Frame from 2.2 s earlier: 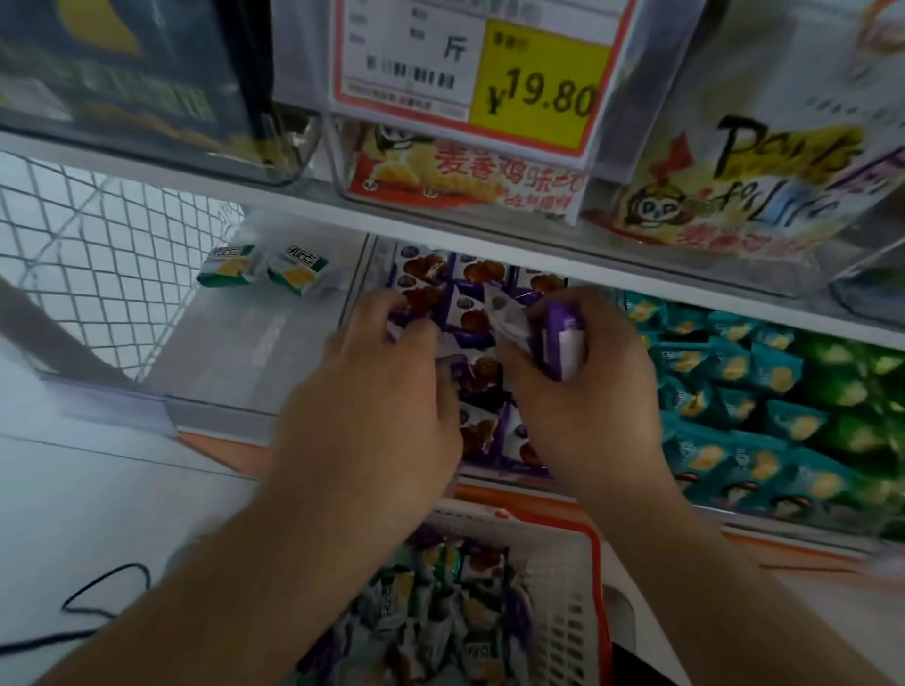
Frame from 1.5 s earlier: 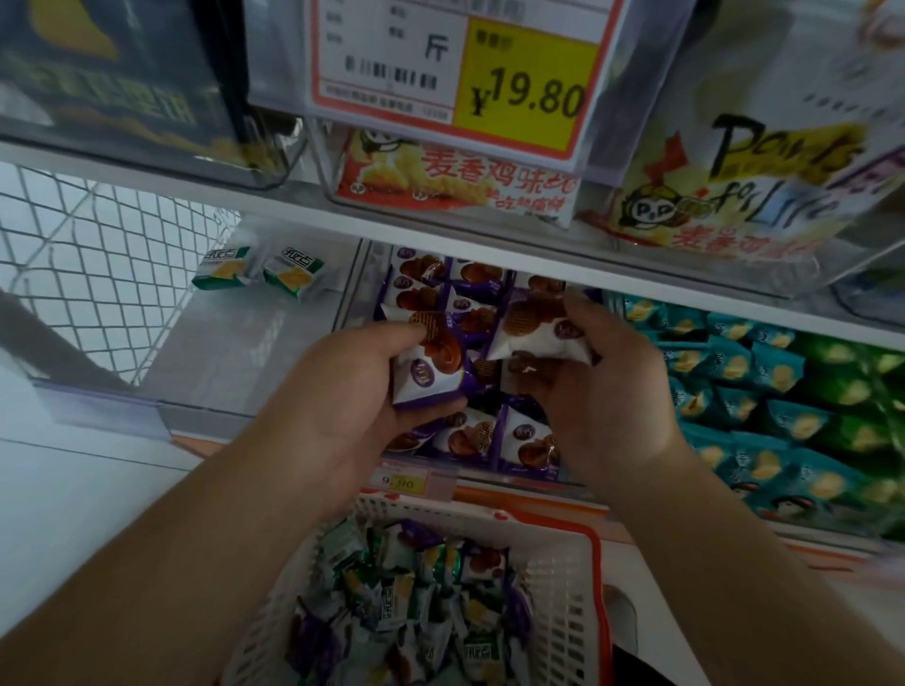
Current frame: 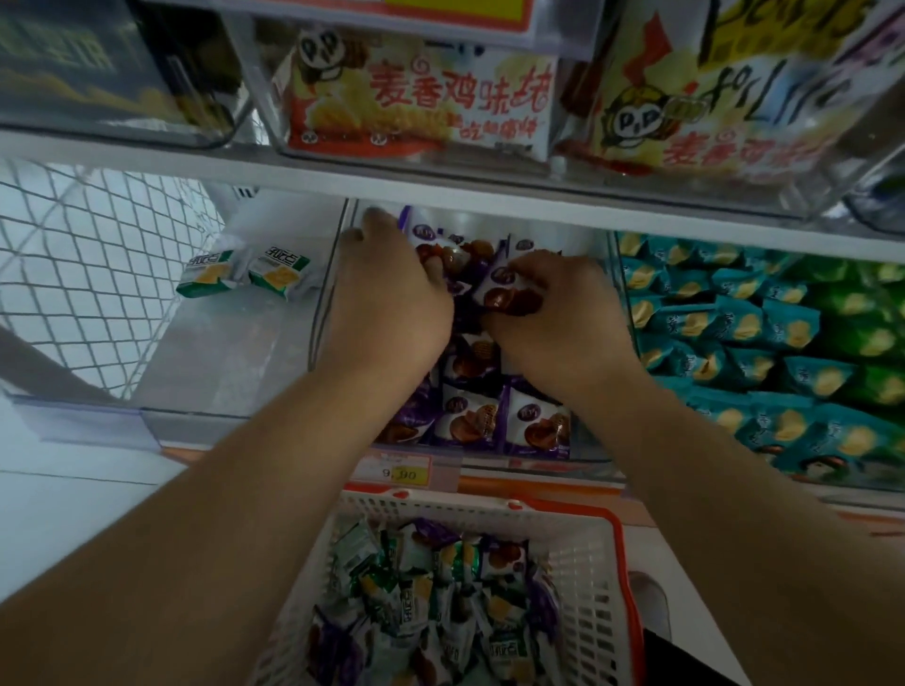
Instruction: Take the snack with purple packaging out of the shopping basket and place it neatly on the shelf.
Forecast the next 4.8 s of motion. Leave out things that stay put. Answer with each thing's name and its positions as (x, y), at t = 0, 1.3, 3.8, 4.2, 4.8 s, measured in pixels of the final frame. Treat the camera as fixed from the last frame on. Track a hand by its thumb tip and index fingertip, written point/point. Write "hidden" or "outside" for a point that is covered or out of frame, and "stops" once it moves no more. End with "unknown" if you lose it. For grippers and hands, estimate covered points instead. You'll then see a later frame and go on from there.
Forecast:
purple snack packet: (431, 255) (410, 230) stops
purple snack packet: (509, 290) (475, 234) hidden (545, 247) (545, 250)
left hand: (426, 245)/(397, 228) (468, 276)/(444, 244) unknown
right hand: (481, 310)/(491, 285) (463, 311)/(472, 230) unknown

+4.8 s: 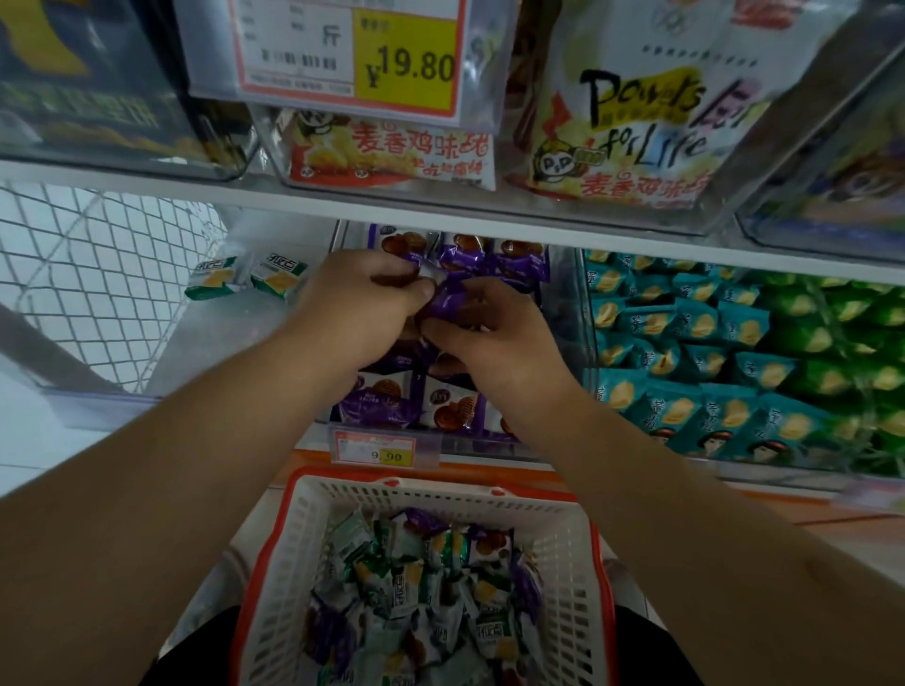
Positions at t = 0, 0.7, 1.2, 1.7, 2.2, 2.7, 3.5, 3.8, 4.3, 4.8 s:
purple snack packet: (441, 294) (442, 316) (429, 288) (455, 300) hidden hidden hidden hidden hidden hidden
purple snack packet: hidden hidden hidden hidden (434, 328) (459, 292) stops
left hand: (432, 283)/(421, 269) (413, 291)/(409, 270) (405, 406)/(408, 389) (415, 409)/(414, 392) (426, 277)/(433, 285) (410, 333)/(412, 297) (422, 342)/(420, 288) (405, 451)/(427, 454) (360, 656)/(350, 611) (340, 631)/(334, 622)
right hand: (425, 323)/(439, 298) (450, 332)/(452, 280) (403, 298)/(421, 287) (487, 343)/(457, 323) (436, 366)/(449, 287) (479, 312)/(491, 275) (475, 344)/(465, 290) (501, 472)/(463, 485) (487, 617)/(483, 581) (500, 654)/(516, 554)

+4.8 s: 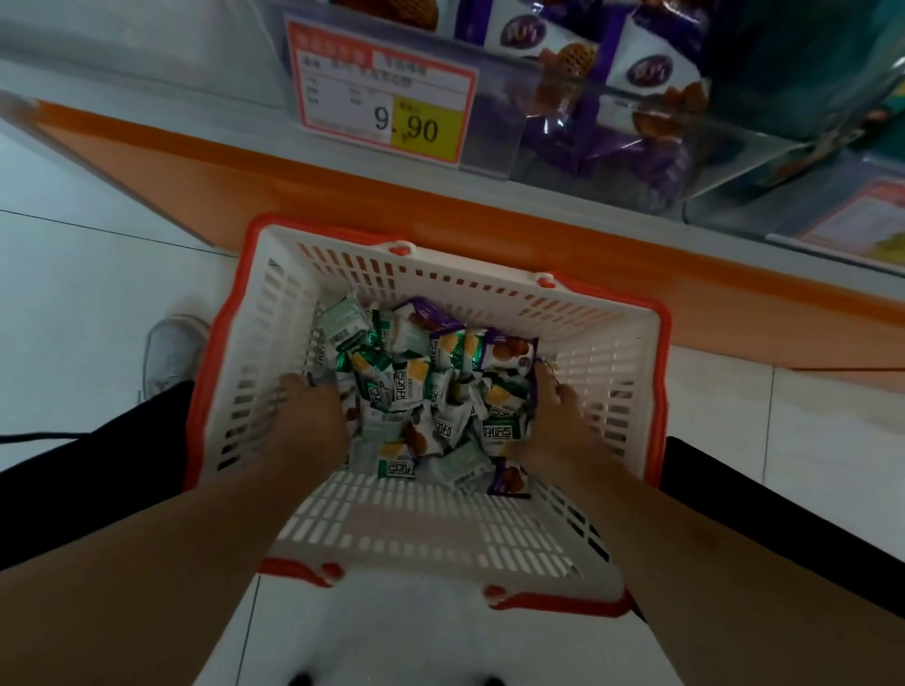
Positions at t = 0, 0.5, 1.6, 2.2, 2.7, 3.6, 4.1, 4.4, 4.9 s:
purple snack packet: (546, 391) (544, 389) hidden outside outside outside hidden hidden hidden
left hand: (332, 416)/(325, 406) (347, 391)/(334, 378) unknown
right hand: (508, 454)/(541, 363) (534, 406)/(528, 391) unknown

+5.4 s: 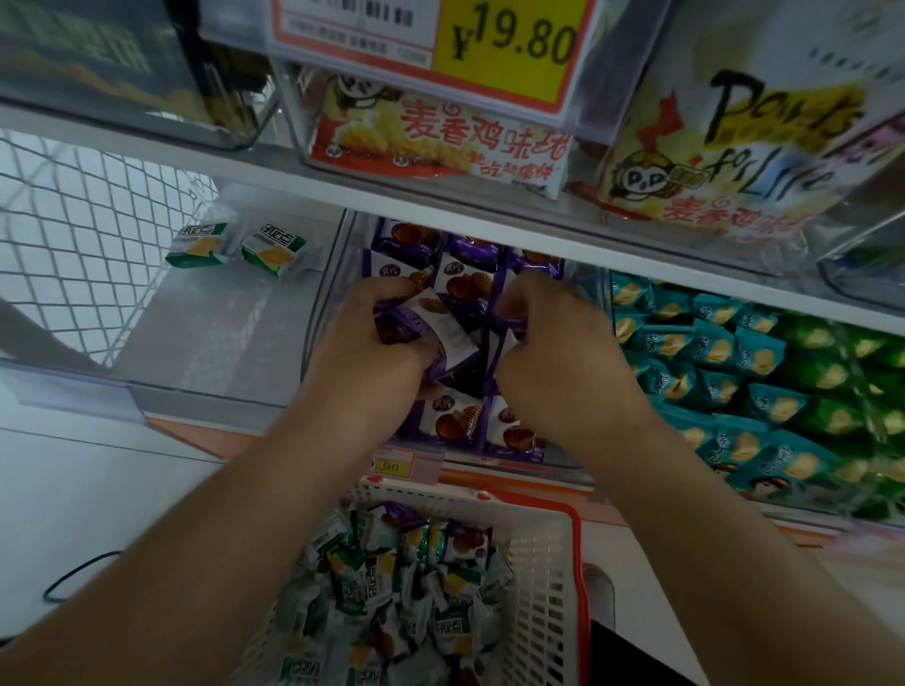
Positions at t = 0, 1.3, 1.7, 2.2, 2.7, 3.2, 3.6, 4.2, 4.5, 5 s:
purple snack packet: (436, 332) (444, 334) (450, 338) (462, 361) stops
purple snack packet: (394, 518) (394, 518) (394, 518) (394, 518) (394, 518) (396, 525) (396, 531) (398, 540) (402, 533) (438, 507)
purple snack packet: (467, 543) (467, 543) (467, 543) (467, 543) (467, 543) (454, 556) (449, 571) (422, 619) (406, 647) (529, 571)
purple snack packet: (390, 632) (390, 632) (390, 632) (390, 632) (390, 632) (390, 632) (390, 632) (415, 669) outside (613, 643)
left hand: (436, 341)/(423, 284) (442, 320)/(429, 296) (431, 355)/(441, 322) (439, 445)/(429, 493) (372, 576)/(405, 555) (378, 554)/(398, 515) (370, 546)/(403, 501) (400, 537)/(383, 540) (404, 534)/(382, 553) (438, 476)/(436, 484)
right hand: (518, 351)/(504, 308) (483, 385)/(449, 299) (471, 400)/(475, 351) (466, 481)/(441, 506) (458, 583)/(474, 529) (452, 573)/(470, 537) (445, 580)/(460, 566) (374, 677)/(374, 678) (403, 670)/(395, 660) (576, 612)/(539, 592)

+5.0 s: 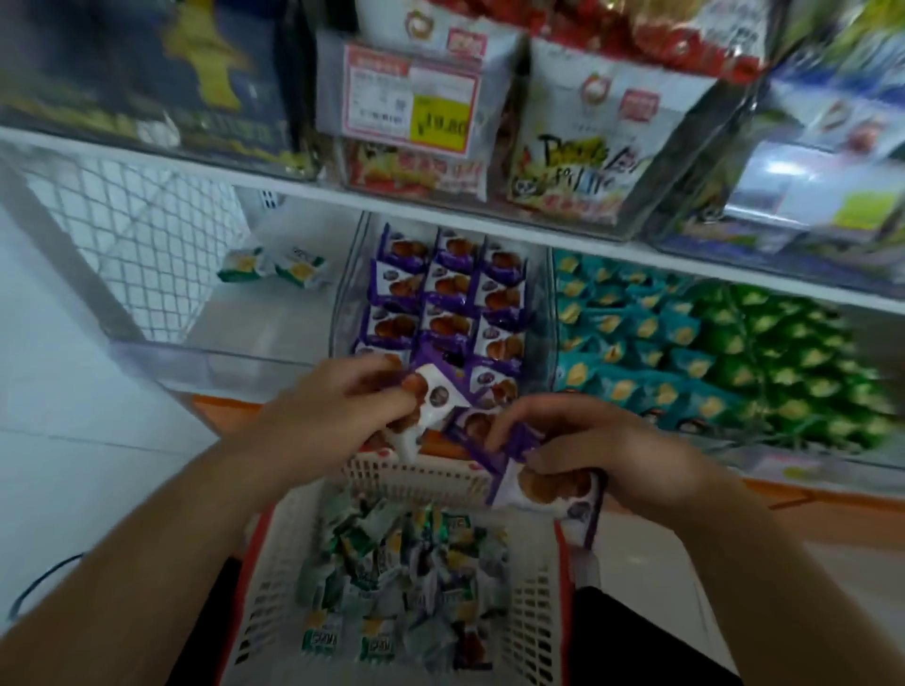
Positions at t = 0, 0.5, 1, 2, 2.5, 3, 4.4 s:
purple snack packet: (427, 400) (415, 308) (420, 288) (415, 328) (411, 316) hidden (391, 316)
purple snack packet: (488, 438) (459, 320) (448, 324) (442, 314) (446, 326) (446, 304) (450, 330)
purple snack packet: (549, 492) (489, 388) (462, 367) (481, 355) (471, 381) (483, 372) (487, 332)
left hand: (427, 377)/(425, 386) (382, 309)/(406, 268) (407, 275)/(406, 270) (395, 342)/(408, 317) (415, 345)/(400, 307) (438, 292)/(440, 262) (437, 372)/(436, 327)
right hand: (517, 459)/(494, 449) (472, 352)/(452, 340) (456, 332)/(437, 309) (481, 316)/(459, 304) (467, 343)/(440, 342) (474, 333)/(450, 331) (478, 329)/(484, 304)

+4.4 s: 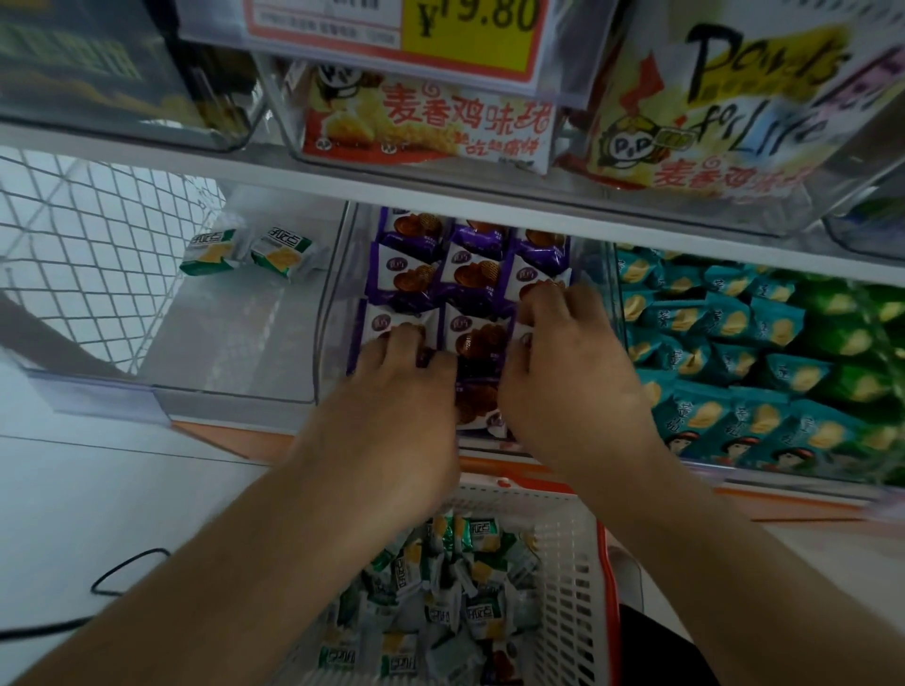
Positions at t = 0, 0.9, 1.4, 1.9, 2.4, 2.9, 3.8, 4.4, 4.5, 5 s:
purple snack packet: (523, 339) (540, 358) (540, 358) (540, 358) (540, 358) (540, 358) (540, 358) (540, 358) (540, 358) hidden
purple snack packet: hidden (482, 418) (471, 392) (478, 339) (466, 397) (470, 400) (470, 400) (470, 400) (470, 400) hidden
purple snack packet: (498, 665) (498, 665) (498, 665) (498, 665) (498, 665) (498, 665) (490, 661) (541, 601) (552, 573) (504, 373)
left hand: (461, 411)/(457, 343) (455, 465)/(470, 440) (453, 390)/(470, 328) (476, 323)/(465, 324) (437, 346)/(453, 339) (461, 387)/(478, 395) (421, 599)/(443, 603) (449, 498)/(484, 497) (470, 502)/(503, 477) (451, 358)/(472, 342)
right hand: (515, 346)/(521, 310) (536, 477)/(517, 492) (479, 382)/(514, 351) (495, 325)/(512, 261) (463, 416)/(471, 357) (537, 420)/(493, 445) (485, 666)/(486, 672) (548, 621)/(521, 604) (575, 569)/(490, 558) (515, 345)/(473, 345)

